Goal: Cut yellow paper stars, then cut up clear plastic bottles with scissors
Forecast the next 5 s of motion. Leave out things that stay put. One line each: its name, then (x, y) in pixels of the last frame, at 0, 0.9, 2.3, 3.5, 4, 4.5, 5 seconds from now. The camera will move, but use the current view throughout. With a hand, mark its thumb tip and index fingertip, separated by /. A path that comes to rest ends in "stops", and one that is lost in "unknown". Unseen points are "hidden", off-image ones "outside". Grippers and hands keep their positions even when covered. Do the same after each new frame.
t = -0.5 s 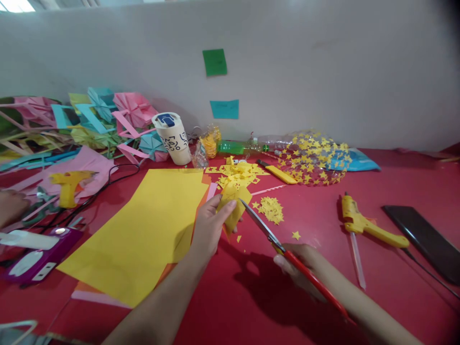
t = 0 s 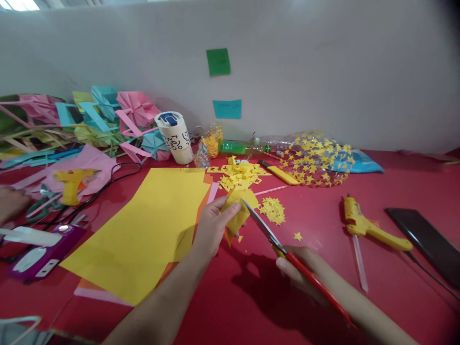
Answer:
yellow paper piece with star cutouts: (238, 210) (236, 212) (255, 230) (255, 230) (250, 232) (232, 217) (240, 210)
left hand: (241, 204)/(241, 208) (240, 203)/(238, 210) (249, 209)/(241, 228) (248, 209)/(244, 228) (244, 210)/(242, 224) (235, 199)/(234, 205) (232, 203)/(233, 197)
right hand: (272, 262)/(292, 276) (268, 264)/(294, 274) (274, 265)/(285, 287) (270, 259)/(286, 281) (269, 258)/(288, 280) (269, 260)/(289, 278) (273, 247)/(287, 273)

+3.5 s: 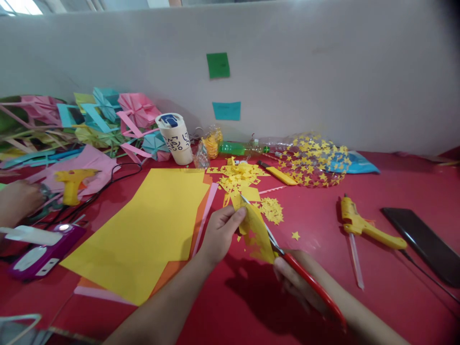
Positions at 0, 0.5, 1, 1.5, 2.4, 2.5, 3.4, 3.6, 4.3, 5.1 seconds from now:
red-handled scissors: (282, 254) (282, 253) (281, 251) (283, 245) (280, 253) stops
yellow paper piece with star cutouts: (254, 228) (249, 230) (231, 216) (238, 208) (212, 199) (207, 200) (216, 203) (215, 203) (216, 201) (210, 210)
left hand: (247, 207)/(243, 226) (242, 209)/(241, 223) (234, 199)/(233, 204) (231, 201)/(232, 197) (233, 200)/(236, 220) (233, 200)/(236, 218) (234, 204)/(236, 216) (234, 205)/(237, 217) (233, 205)/(235, 218) (234, 202)/(236, 222)
right hand: (268, 256)/(284, 278) (267, 256)/(285, 277) (267, 257)/(287, 275) (271, 245)/(285, 271) (266, 263)/(288, 274) (265, 264)/(288, 275) (271, 262)/(286, 281) (271, 262)/(287, 281) (267, 264)/(291, 278) (271, 260)/(287, 279)

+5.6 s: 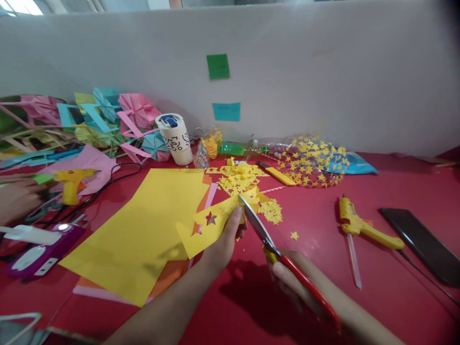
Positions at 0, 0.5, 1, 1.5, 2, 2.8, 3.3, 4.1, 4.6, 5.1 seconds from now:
yellow paper piece with star cutouts: (210, 222) (210, 221) (216, 200) (221, 178) (224, 180) (224, 180) (225, 180) stops
left hand: (241, 204)/(244, 228) (243, 204)/(245, 227) (235, 203)/(239, 221) (232, 201)/(229, 208) stops
right hand: (269, 264)/(278, 283) (267, 257)/(281, 282) (268, 254)/(284, 276) (269, 265)/(286, 279) (268, 259)/(286, 279) (268, 263)/(286, 280) (268, 264)/(288, 281) stops

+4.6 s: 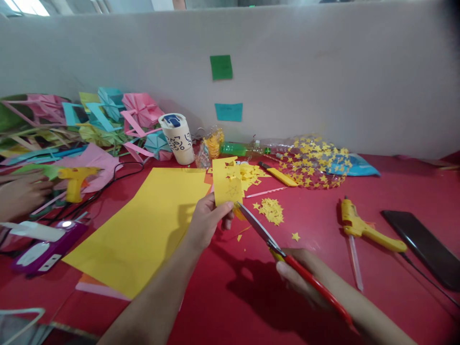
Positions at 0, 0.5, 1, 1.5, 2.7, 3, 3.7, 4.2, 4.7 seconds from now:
yellow paper piece with star cutouts: (228, 183) (228, 183) (229, 183) (230, 183) (220, 197) (220, 197) (237, 179) (239, 181) (252, 184)
left hand: (232, 202)/(229, 208) (232, 202)/(229, 208) (233, 203)/(230, 208) (233, 203)/(229, 208) (241, 207)/(240, 223) (239, 207)/(240, 224) (230, 199)/(231, 198) (235, 201)/(235, 207) (234, 200)/(231, 209)
right hand: (274, 263)/(291, 281) (272, 264)/(291, 282) (270, 265)/(291, 281) (270, 267)/(296, 278) (269, 258)/(284, 280) (265, 259)/(284, 279) (270, 262)/(289, 279) (269, 258)/(289, 276) (268, 263)/(287, 277)

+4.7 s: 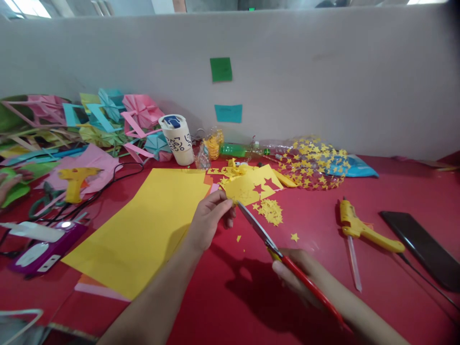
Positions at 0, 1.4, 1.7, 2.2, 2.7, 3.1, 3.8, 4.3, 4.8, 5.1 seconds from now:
yellow paper piece with star cutouts: (251, 185) (247, 184) (249, 187) (244, 195) (242, 194) (244, 189) (240, 189) (242, 187) (257, 193) (260, 208)
left hand: (233, 200)/(230, 209) (236, 206)/(233, 214) (238, 207)/(235, 216) (239, 207)/(234, 219) (238, 207)/(238, 215) (237, 210)/(235, 218) (238, 207)/(238, 218) (237, 209)/(235, 218) (233, 204)/(228, 213) (231, 207)/(227, 215)

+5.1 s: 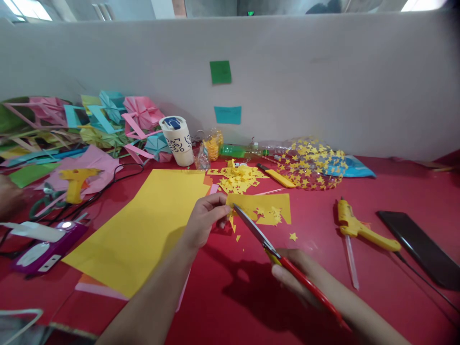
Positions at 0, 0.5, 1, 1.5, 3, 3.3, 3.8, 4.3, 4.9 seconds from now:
red-handled scissors: (279, 257) (279, 257) (278, 257) (278, 257) (278, 255) (278, 255) (277, 257) (277, 258) (286, 244)
yellow paper piece with star cutouts: (259, 208) (260, 209) (262, 219) (259, 218) (256, 219) (262, 209) (258, 205) (257, 205) (242, 226)
left hand: (230, 207)/(226, 214) (234, 208)/(228, 217) (234, 203)/(232, 210) (234, 204)/(231, 213) (231, 205)/(230, 214) (233, 204)/(232, 216) (237, 206)/(236, 216) (236, 206)/(235, 216) (236, 210)/(231, 221)
right hand: (268, 269)/(286, 279) (264, 260)/(285, 277) (264, 263)/(284, 279) (266, 264)/(284, 280) (265, 263)/(284, 277) (268, 260)/(283, 280) (269, 261)/(279, 287) (260, 261)/(278, 286) (271, 249)/(281, 269)

